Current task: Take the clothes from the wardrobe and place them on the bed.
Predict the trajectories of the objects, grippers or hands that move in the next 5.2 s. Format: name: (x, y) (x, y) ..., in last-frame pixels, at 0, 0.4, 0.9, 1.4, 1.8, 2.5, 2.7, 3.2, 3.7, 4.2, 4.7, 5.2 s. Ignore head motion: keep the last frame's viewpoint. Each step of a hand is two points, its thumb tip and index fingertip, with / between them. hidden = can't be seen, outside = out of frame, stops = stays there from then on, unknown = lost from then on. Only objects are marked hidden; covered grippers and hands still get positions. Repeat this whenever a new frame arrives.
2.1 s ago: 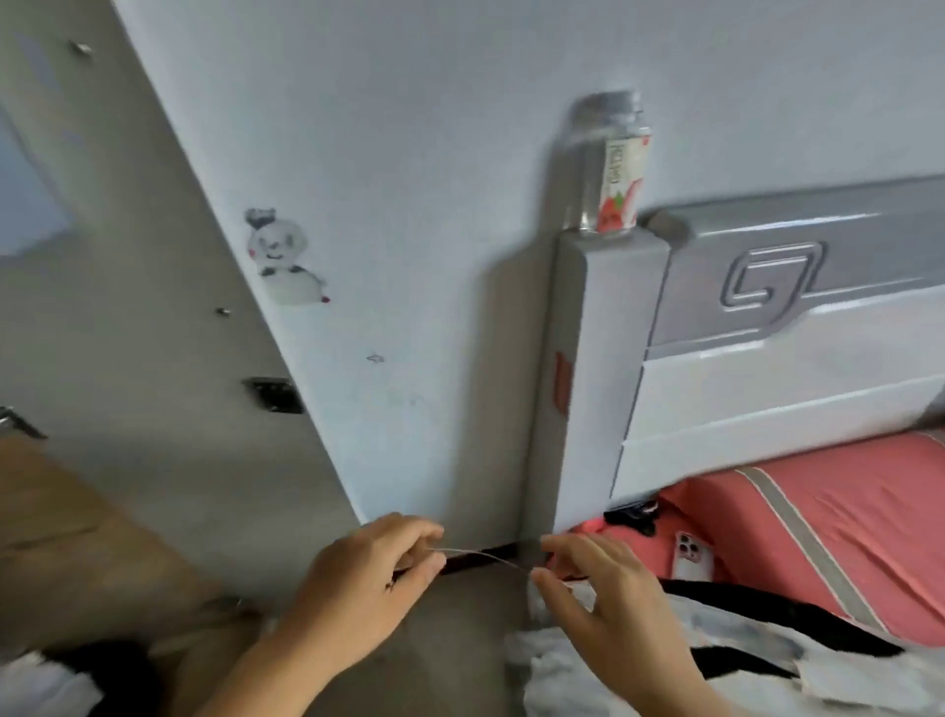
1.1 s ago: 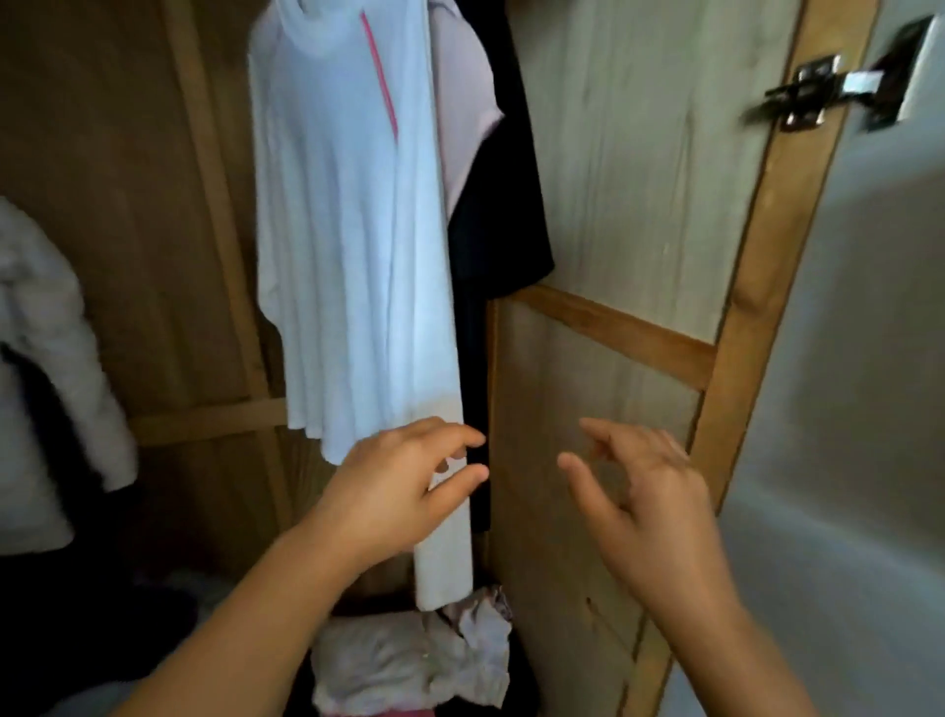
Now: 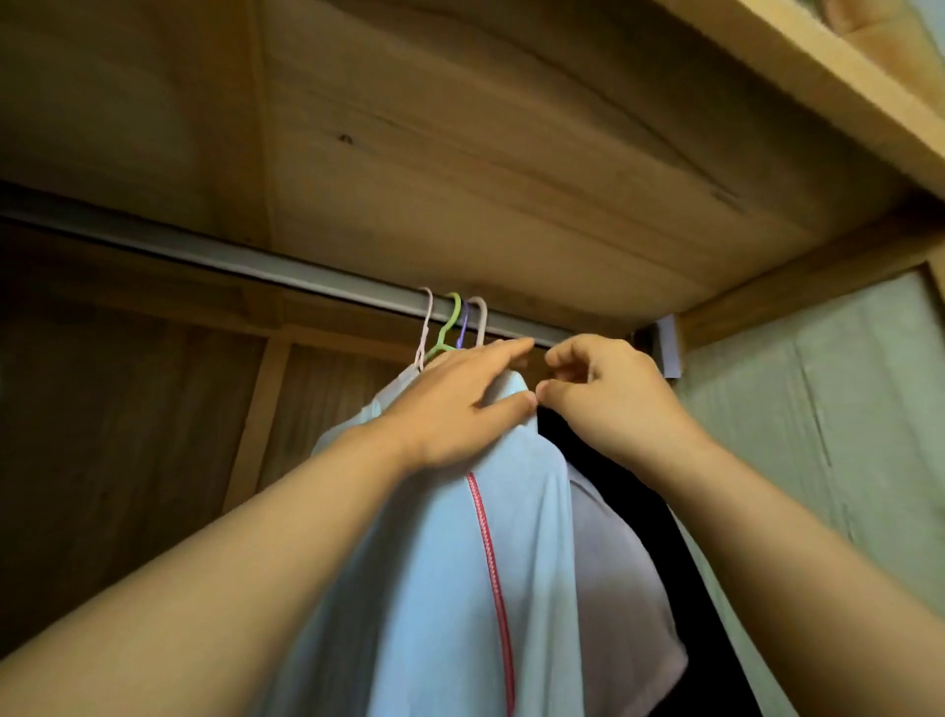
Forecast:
black T-shirt on a pale pink hanger: (676, 591) (639, 570) (623, 544) outside outside hidden hidden hidden hidden hidden hidden hidden
left hand: (535, 397)/(532, 341) (487, 404)/(489, 338) (489, 400)/(501, 360) (505, 423)/(519, 362) (829, 713)/(795, 551) unknown
right hand: (539, 378)/(540, 366) (516, 412)/(536, 414) (562, 394)/(571, 407) (696, 479)/(704, 495) outside unknown

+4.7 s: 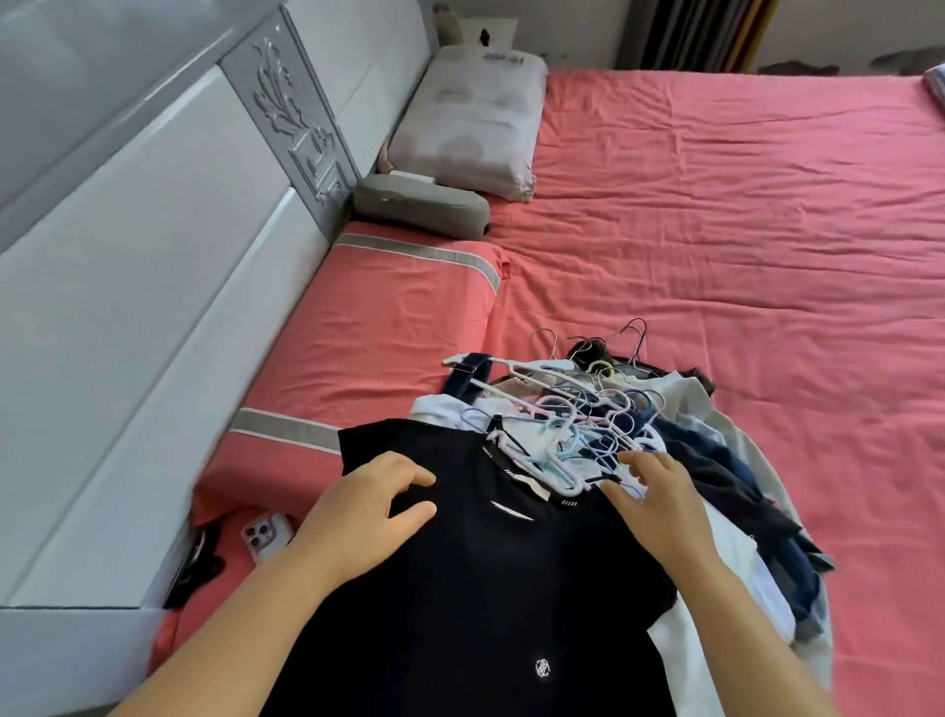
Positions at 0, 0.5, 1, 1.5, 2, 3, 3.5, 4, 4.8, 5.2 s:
black T-shirt on a pale pink hanger: (480, 614) (368, 640) stops
left hand: (433, 503)/(438, 478) (291, 567)/(296, 537) outside unknown
right hand: (603, 486)/(614, 460) (379, 515)/(393, 466) outside unknown

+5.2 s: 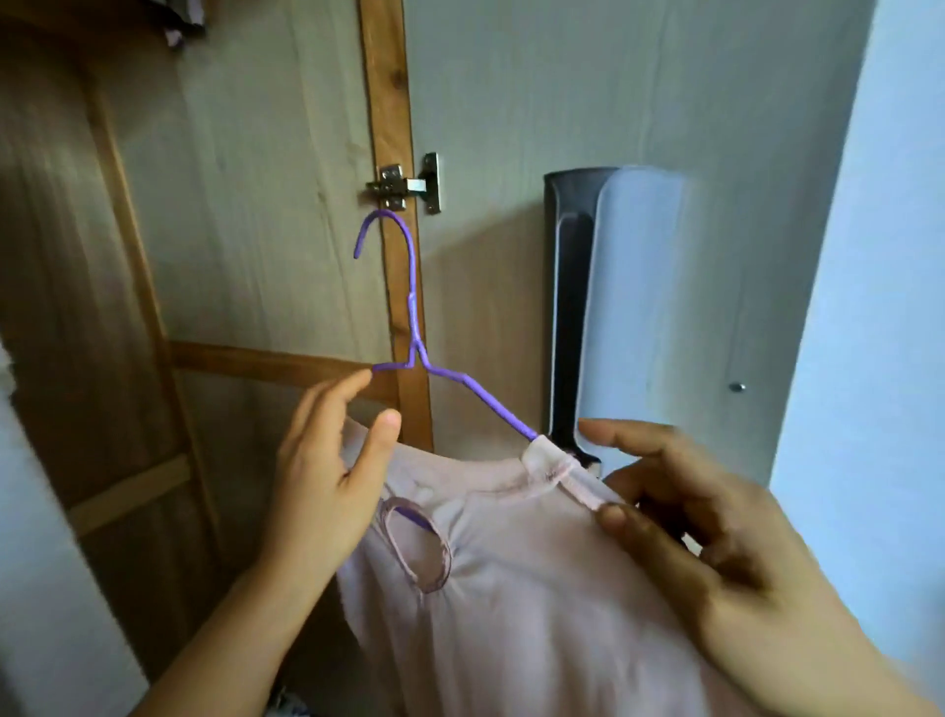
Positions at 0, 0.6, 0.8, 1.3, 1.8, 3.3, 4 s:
pink top on a purple hanger: (524, 606) outside outside hidden hidden hidden hidden
left hand: (390, 413)/(372, 372) (638, 515)/(622, 521) (757, 579)/(736, 587) outside unknown
right hand: (598, 516)/(568, 436) outside outside unknown

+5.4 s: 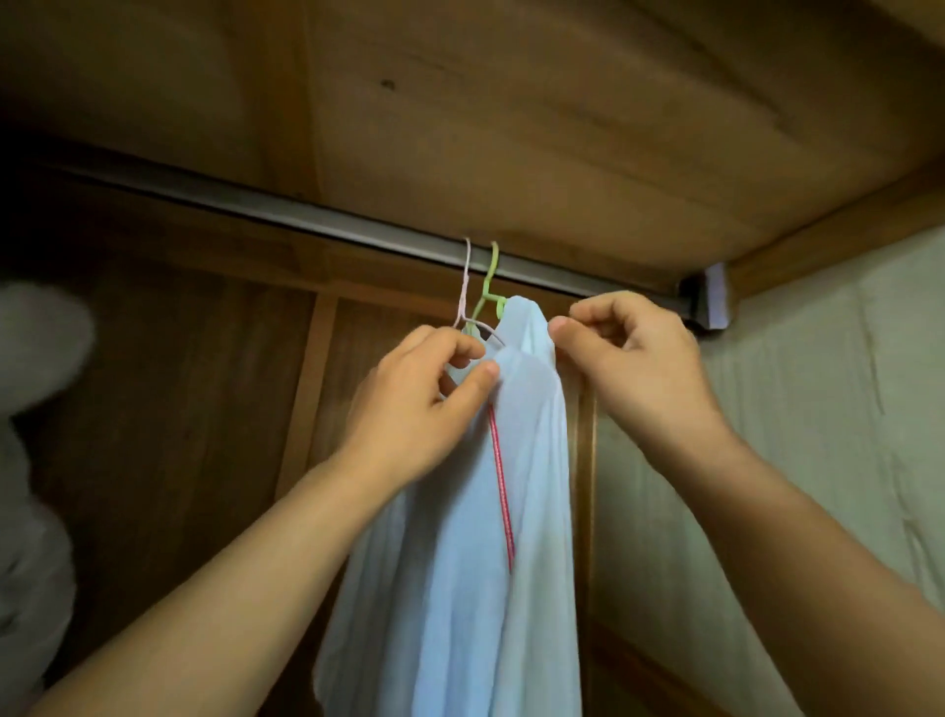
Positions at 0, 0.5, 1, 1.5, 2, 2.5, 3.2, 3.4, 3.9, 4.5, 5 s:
white cartoon-print T-shirt on a green hanger: (529, 328) (492, 368) (500, 370) (510, 367) (515, 364) (726, 502) hidden hidden hidden hidden hidden
left hand: (496, 359)/(489, 355) (476, 324)/(474, 313) (496, 277)/(499, 237) (527, 255)/(504, 223) (540, 244)/(516, 207) (686, 263)/(628, 239) unknown
right hand: (550, 315)/(561, 315) (498, 328)/(509, 312) (501, 328)/(489, 314) (519, 323)/(515, 316) (535, 327)/(507, 312) (706, 391)/(692, 382) unknown

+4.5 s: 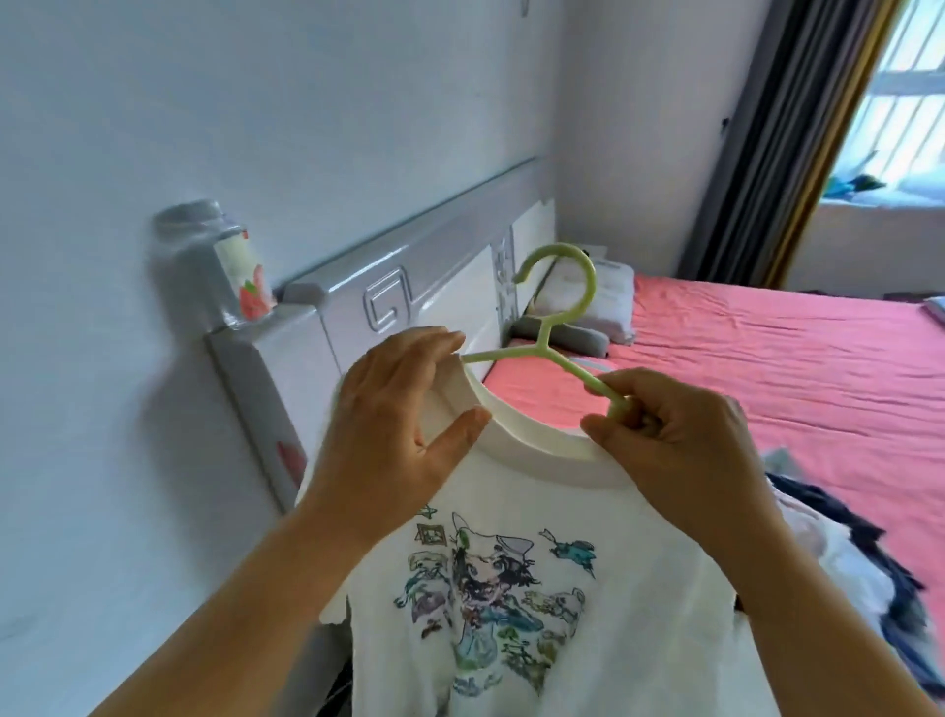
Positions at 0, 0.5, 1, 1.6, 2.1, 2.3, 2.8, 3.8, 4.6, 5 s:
white cartoon-print T-shirt on a green hanger: (524, 584) (645, 436) (652, 494) (621, 475) stops
left hand: (487, 405)/(463, 336) (640, 332)/(619, 312) (655, 396)/(645, 378) (611, 403)/(600, 390) (439, 491)/(418, 464) (303, 639)/(272, 607) unknown
right hand: (582, 422)/(579, 391) (711, 333)/(710, 324) (723, 414)/(735, 416) (633, 391)/(631, 383) (447, 457)/(426, 461) (311, 592)/(294, 585) unknown

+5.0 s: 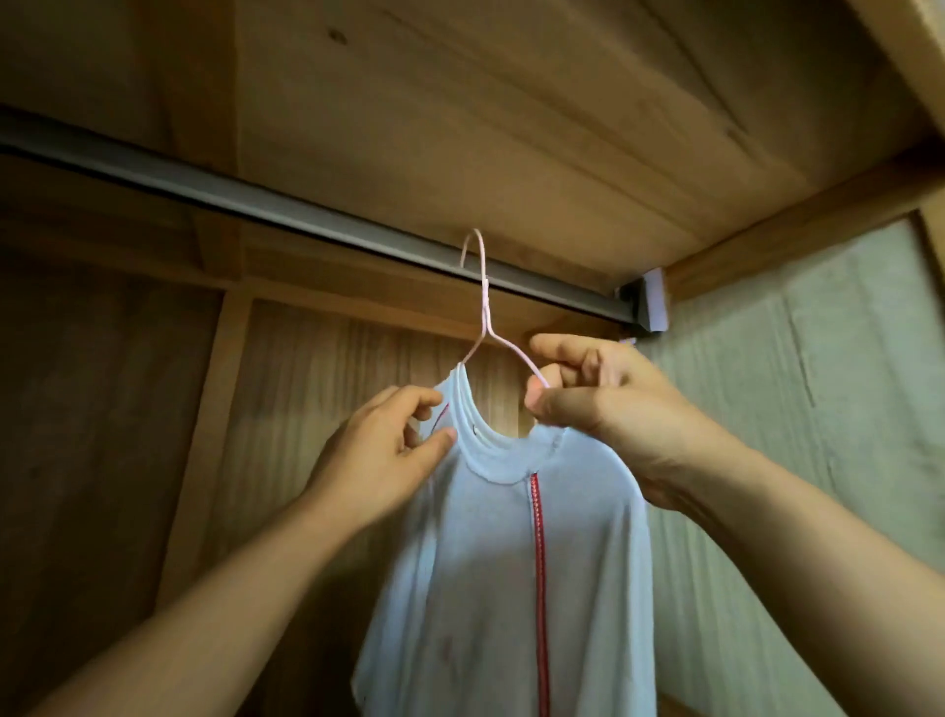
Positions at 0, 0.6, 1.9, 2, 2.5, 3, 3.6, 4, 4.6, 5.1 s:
white shirt with red seams on a thin pink hanger: (517, 584) outside hidden hidden hidden hidden hidden hidden hidden hidden
left hand: (456, 425)/(446, 395) outside unknown
right hand: (527, 410)/(512, 362) outside unknown

